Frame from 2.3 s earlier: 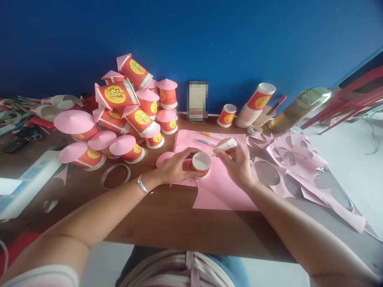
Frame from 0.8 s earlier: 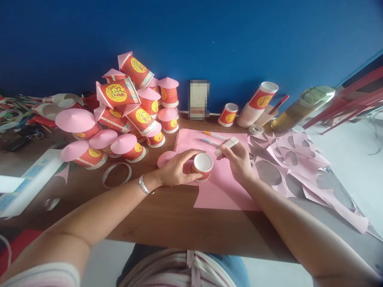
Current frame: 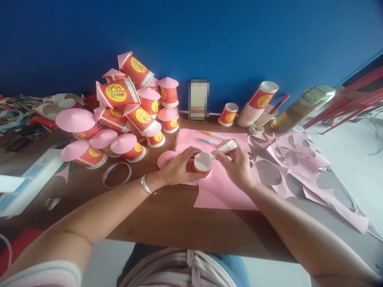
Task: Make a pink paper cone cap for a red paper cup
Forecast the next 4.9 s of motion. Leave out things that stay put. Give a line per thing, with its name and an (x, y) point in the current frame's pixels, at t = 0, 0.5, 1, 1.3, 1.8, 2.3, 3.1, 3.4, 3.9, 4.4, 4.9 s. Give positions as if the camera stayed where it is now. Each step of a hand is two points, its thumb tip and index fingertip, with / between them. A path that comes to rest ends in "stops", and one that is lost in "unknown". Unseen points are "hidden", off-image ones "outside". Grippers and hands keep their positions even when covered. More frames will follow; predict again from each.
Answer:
red paper cup: (200, 164) (200, 163) (198, 161) (195, 158) (195, 160) stops
white glue tube: (226, 147) (224, 147) (225, 146) (225, 148) (222, 154) (223, 155) (226, 149) stops
left hand: (206, 177)/(202, 156) (205, 177)/(203, 155) (195, 171)/(197, 149) (199, 168)/(196, 149) (203, 170)/(200, 151) (203, 169)/(198, 152) (198, 170)/(196, 147) (201, 173)/(197, 149) (195, 145)/(197, 141) (197, 140)/(191, 150) (199, 140)/(191, 149)
right hand: (211, 150)/(219, 153) (210, 150)/(219, 154) (216, 146)/(220, 150) (215, 149)/(218, 150) (211, 156)/(214, 156) (211, 158)/(215, 158) (218, 149)/(220, 151) stops

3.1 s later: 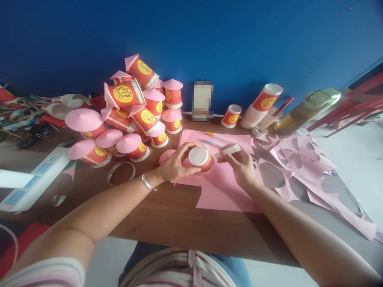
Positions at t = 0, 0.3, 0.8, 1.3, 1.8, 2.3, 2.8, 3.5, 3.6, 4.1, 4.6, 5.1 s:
white glue tube: (229, 151) (228, 151) (228, 150) (228, 150) (228, 149) (229, 149) (228, 149) (231, 150) (231, 150) (228, 149) (229, 146) (224, 143)
left hand: (201, 170)/(200, 148) (205, 174)/(200, 150) (199, 145)/(201, 142) (200, 141)/(194, 150) (203, 141)/(195, 150) (194, 124)/(198, 124) (204, 172)/(197, 147) (210, 175)/(208, 162) (210, 175)/(207, 163) (209, 176)/(207, 160) (203, 176)/(200, 148) (224, 147)/(223, 142)
right hand: (221, 150)/(223, 152) (220, 151)/(222, 153) (220, 150)/(221, 152) (219, 150)/(221, 153) (220, 150)/(221, 153) (221, 150)/(222, 150) (222, 149)/(221, 152) (226, 151)/(224, 153) (224, 152)/(223, 153) (221, 151)/(221, 154) (231, 145)/(229, 149) (236, 144)/(227, 143)

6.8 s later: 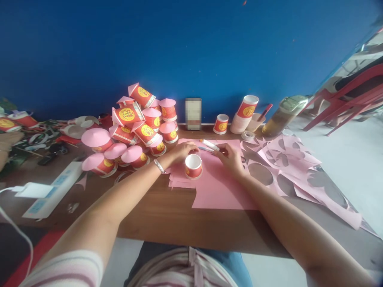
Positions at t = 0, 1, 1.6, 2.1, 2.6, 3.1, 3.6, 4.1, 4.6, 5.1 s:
white glue tube: (211, 146) (202, 151) (203, 150) stops
pink paper cone cap: (166, 164) (166, 164) (166, 164) (166, 164) (166, 164) (166, 166) (166, 165) (175, 181) (185, 169) (192, 160)
left hand: (195, 155)/(199, 154) (195, 152)/(196, 150) (189, 150)/(193, 142) (168, 168)/(173, 156) (163, 170)/(171, 158) (169, 170)/(172, 156) (167, 172)/(172, 157) (181, 192)/(187, 171) (182, 162)/(180, 156) (185, 159)/(183, 154)
right hand: (214, 151)/(215, 149) (212, 155)/(209, 154) (212, 154)/(209, 154) (214, 156)/(211, 150) (216, 155)/(211, 149) (210, 178)/(204, 174) (204, 194)/(198, 192) (181, 189)/(184, 191) (196, 166)/(204, 179) (202, 158)/(207, 170)

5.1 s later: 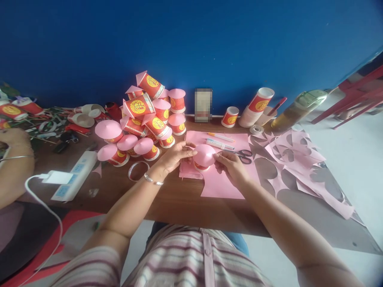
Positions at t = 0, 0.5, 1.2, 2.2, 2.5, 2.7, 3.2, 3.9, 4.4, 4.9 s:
left hand: (197, 154)/(194, 148) (198, 152)/(196, 149) (201, 150)/(197, 153) (202, 151)/(194, 155) (200, 148)/(195, 156) (197, 148)/(197, 147) (202, 160)/(206, 148) (194, 147)/(193, 142) (199, 151)/(196, 145) (200, 154)/(197, 146)
right hand: (214, 153)/(217, 164) (213, 154)/(216, 164) (212, 155)/(216, 164) (211, 154)/(215, 164) (214, 153)/(214, 153) (212, 157)/(212, 147) (207, 160)/(204, 149) (207, 162)/(213, 142) (205, 163)/(216, 142) (213, 158)/(220, 140)

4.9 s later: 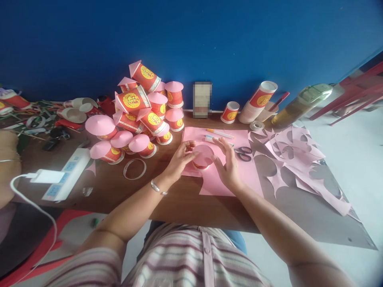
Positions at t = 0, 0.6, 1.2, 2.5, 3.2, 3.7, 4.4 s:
left hand: (199, 152)/(196, 143) (199, 152)/(197, 145) (201, 160)/(198, 136) (190, 147)/(188, 136) (196, 152)/(195, 140) (195, 149)/(197, 141) (196, 145)/(196, 139)
right hand: (213, 156)/(220, 138) (212, 151)/(216, 138) (204, 161)/(215, 138) (203, 162)/(212, 139) (196, 160)/(201, 138) (202, 160)/(210, 138) (202, 161)/(211, 141)

